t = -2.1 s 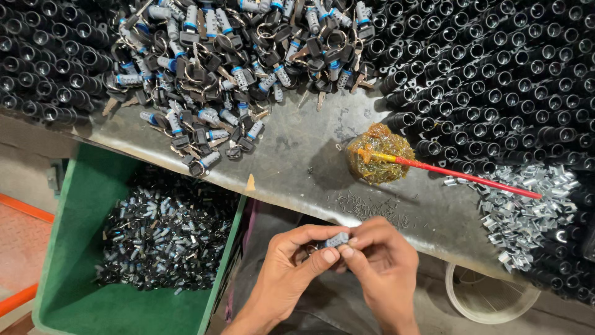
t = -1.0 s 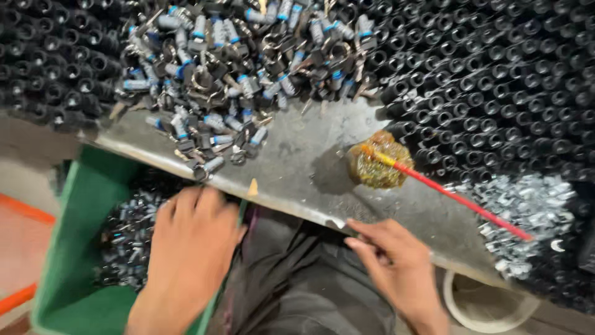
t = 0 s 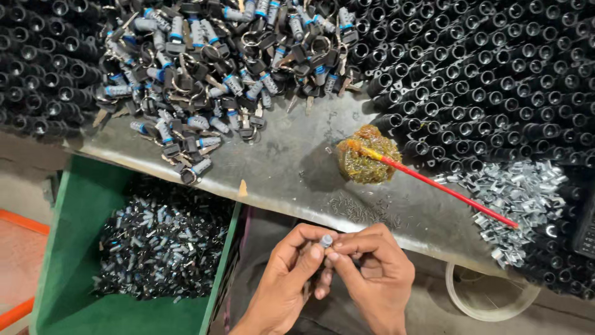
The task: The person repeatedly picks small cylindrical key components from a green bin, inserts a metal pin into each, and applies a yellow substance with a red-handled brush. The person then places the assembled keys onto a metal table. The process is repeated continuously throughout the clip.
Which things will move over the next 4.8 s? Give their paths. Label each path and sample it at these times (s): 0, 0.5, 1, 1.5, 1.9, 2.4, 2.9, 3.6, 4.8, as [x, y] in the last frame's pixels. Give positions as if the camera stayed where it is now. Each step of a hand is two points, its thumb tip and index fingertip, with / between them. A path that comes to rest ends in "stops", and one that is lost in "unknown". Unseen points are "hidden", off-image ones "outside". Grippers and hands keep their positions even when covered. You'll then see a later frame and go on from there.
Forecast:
red-handled brush: [437, 186] [437, 186] [449, 197] [428, 181] [428, 181] [428, 181] [428, 181] [428, 181] [457, 190]
gray lock cylinder with keys: [325, 243] [320, 210] [339, 182] hidden hidden hidden hidden hidden hidden
gray lock cylinder with keys: [200, 167] [200, 167] [200, 167] [185, 162] [270, 186] [276, 219] [301, 225] [316, 230] [333, 171]
left hand: [317, 248]/[329, 243] [309, 223]/[316, 211] [323, 178]/[338, 174] [254, 163]/[245, 152] [271, 190]/[288, 184] [292, 222]/[292, 225] [321, 231]/[317, 234] [316, 240]/[325, 226] [318, 176]/[330, 172]
right hand: [334, 253]/[341, 248] [446, 198]/[452, 175] [461, 193]/[454, 188] [331, 231]/[333, 207] [320, 233]/[324, 204] [314, 230]/[316, 221] [331, 239]/[333, 232] [326, 243]/[333, 237] [479, 199]/[476, 194]

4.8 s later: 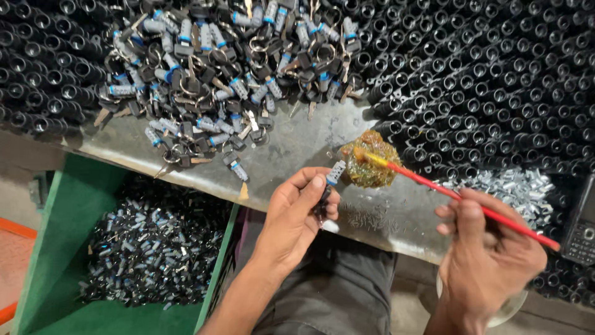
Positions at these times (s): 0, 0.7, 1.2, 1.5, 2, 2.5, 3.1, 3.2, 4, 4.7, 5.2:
red-handled brush: [454, 195] [437, 186] [437, 186] [437, 186] [437, 186] [463, 197] [436, 184] stops
gray lock cylinder with keys: [239, 171] [239, 171] [262, 208] [314, 233] [329, 243] [338, 175] hidden hidden hidden hidden hidden
gray lock cylinder with keys: [218, 140] [218, 140] [218, 140] [218, 140] [218, 140] [218, 140] [218, 140] [218, 140] [231, 157] [317, 241] [328, 229]
left hand: [319, 179]/[330, 176] [193, 231]/[205, 214] [259, 207]/[271, 208] [308, 243]/[316, 231] [320, 248]/[331, 241] [325, 182]/[333, 177] [256, 254]/[248, 241] [219, 222]/[211, 214] [227, 159]/[228, 153] [312, 249]/[321, 239] [315, 243]/[324, 228]
right hand: [474, 204]/[471, 200] [330, 246]/[332, 220] [313, 229]/[317, 222] [331, 249]/[337, 241] [335, 256]/[347, 240] [469, 199]/[467, 193] [354, 245]/[349, 228] [310, 230]/[306, 202] [283, 220]/[290, 182] [326, 250]/[333, 245] [424, 209]/[425, 185]

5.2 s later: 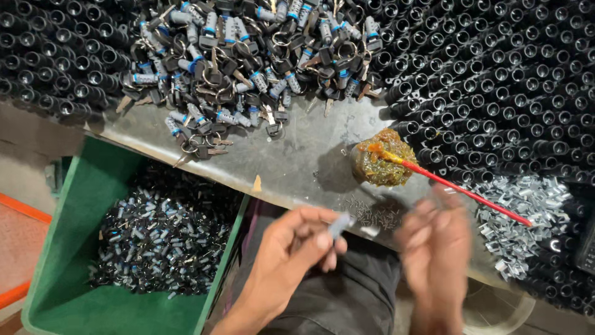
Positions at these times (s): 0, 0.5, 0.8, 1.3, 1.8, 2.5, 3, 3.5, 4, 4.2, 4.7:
red-handled brush: [448, 184] [482, 216] [470, 196] [439, 196] [439, 196] [439, 196] [439, 196] [439, 196] [439, 196] [439, 196] [478, 202]
gray lock cylinder with keys: [338, 225] [353, 182] [347, 195] hidden hidden hidden hidden hidden hidden hidden hidden
gray lock cylinder with keys: hidden hidden hidden [216, 122] [283, 149] [327, 207] [342, 214] [351, 224] [358, 226] [360, 228] [348, 193]
left hand: [324, 239]/[334, 224] [335, 191]/[347, 189] [329, 193]/[344, 191] [244, 131]/[243, 115] [282, 144]/[290, 142] [344, 207]/[335, 207] [338, 221]/[348, 208] [342, 228]/[355, 221] [348, 229]/[362, 223] [350, 230]/[364, 226] [333, 202]/[342, 195]
right hand: [435, 212]/[438, 188] [486, 208]/[481, 203] [464, 201]/[456, 189] [350, 231]/[352, 209] [326, 226]/[324, 209] [347, 222]/[354, 215] [355, 232]/[360, 225] [358, 235]/[365, 230] [370, 238]/[378, 235] [370, 240]/[378, 233] [467, 190]/[466, 181]

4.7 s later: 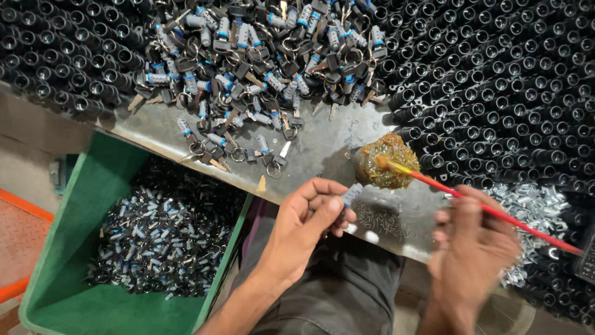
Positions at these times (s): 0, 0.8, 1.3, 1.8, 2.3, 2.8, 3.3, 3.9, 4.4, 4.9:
red-handled brush: [478, 206] [442, 201] [442, 201] [442, 201] [442, 201] [442, 201] [486, 228] [438, 192] stops
gray lock cylinder with keys: [262, 145] [262, 145] [284, 148] [334, 240] [339, 246] [339, 222] [361, 189] hidden hidden hidden
gray lock cylinder with keys: hidden hidden hidden hidden hidden hidden hidden hidden [301, 156] [323, 153]
left hand: [335, 203]/[344, 197] [285, 261]/[280, 250] [290, 156]/[280, 145] [326, 246]/[335, 240] [329, 250]/[341, 247] [328, 230]/[337, 221] [341, 195]/[353, 193] [239, 165]/[220, 142] [292, 170]/[290, 151] [320, 162]/[314, 150]
right hand: [467, 195]/[466, 186] [389, 225]/[385, 218] [326, 230]/[327, 211] [337, 256]/[347, 248] [343, 260]/[351, 252] [442, 222]/[440, 206] [491, 220]/[485, 217] [355, 232]/[357, 213] [327, 230]/[332, 206] [357, 240]/[360, 241]

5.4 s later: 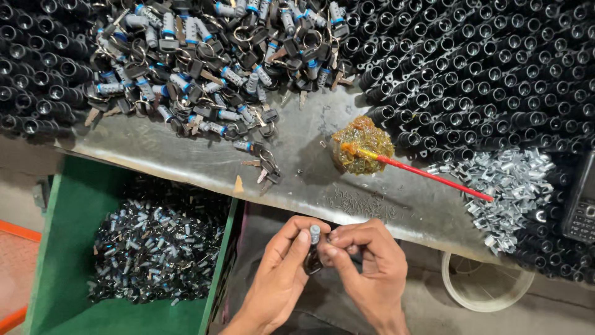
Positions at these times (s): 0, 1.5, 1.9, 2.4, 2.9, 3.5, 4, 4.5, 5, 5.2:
red-handled brush: [417, 172] [459, 195] [419, 170] stops
gray lock cylinder with keys: [314, 234] [331, 177] [303, 220] hidden hidden hidden hidden hidden hidden hidden
gray lock cylinder with keys: [244, 146] [244, 146] [244, 146] [244, 142] [246, 146] [299, 217] [237, 201] hidden hidden hidden
black-headed keys on a ring: [266, 169] [266, 169] [266, 169] [266, 169] [267, 168] [270, 183] [270, 183] [287, 214] [322, 255] [404, 285]
left hand: [306, 234]/[324, 231] [313, 187]/[325, 181] [303, 223]/[321, 213] [256, 167]/[250, 153] [274, 177]/[258, 165] [287, 253]/[287, 236] [240, 210]/[235, 191] [280, 141]/[265, 130] [328, 301]/[324, 285] [338, 319]/[333, 300]
right hand: [330, 249]/[339, 241] [478, 190]/[474, 183] [406, 194]/[395, 190] [320, 220]/[322, 198] [327, 226]/[325, 215] [313, 239]/[316, 236] [284, 209]/[285, 202] [295, 227]/[295, 220] [345, 253]/[335, 237] [418, 286]/[423, 251]

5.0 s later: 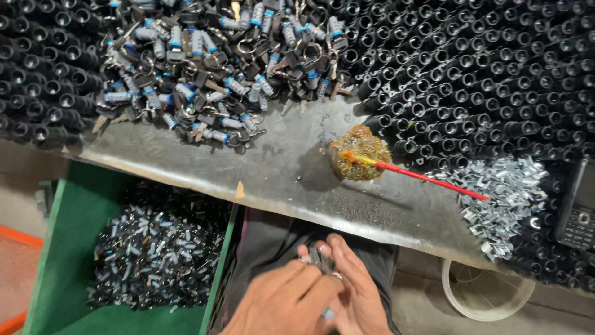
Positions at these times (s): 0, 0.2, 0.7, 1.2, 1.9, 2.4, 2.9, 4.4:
red-handled brush: [416, 176] [416, 176] [416, 176] [416, 176] [416, 176] [416, 176] [416, 176] [467, 210]
black-headed keys on a ring: [321, 260] [403, 291] hidden hidden hidden hidden hidden hidden
gray lock cylinder with keys: [326, 314] [319, 312] [301, 250] hidden hidden hidden hidden hidden
gray lock cylinder with keys: hidden hidden hidden hidden hidden [206, 129] [316, 241] [328, 187]
left hand: [327, 305]/[323, 289] [337, 322]/[332, 304] [300, 251]/[305, 240] [219, 17]/[215, 17] [187, 105]/[196, 110] [206, 145]/[224, 143] [315, 252]/[305, 238] [323, 202]/[316, 190]
right hand: [344, 258]/[334, 243] [417, 292]/[421, 257] [538, 105]/[566, 73] [492, 33]/outside [252, 58]/[246, 45] [321, 160]/[342, 140] [331, 254]/[341, 251] [465, 206]/[463, 197]

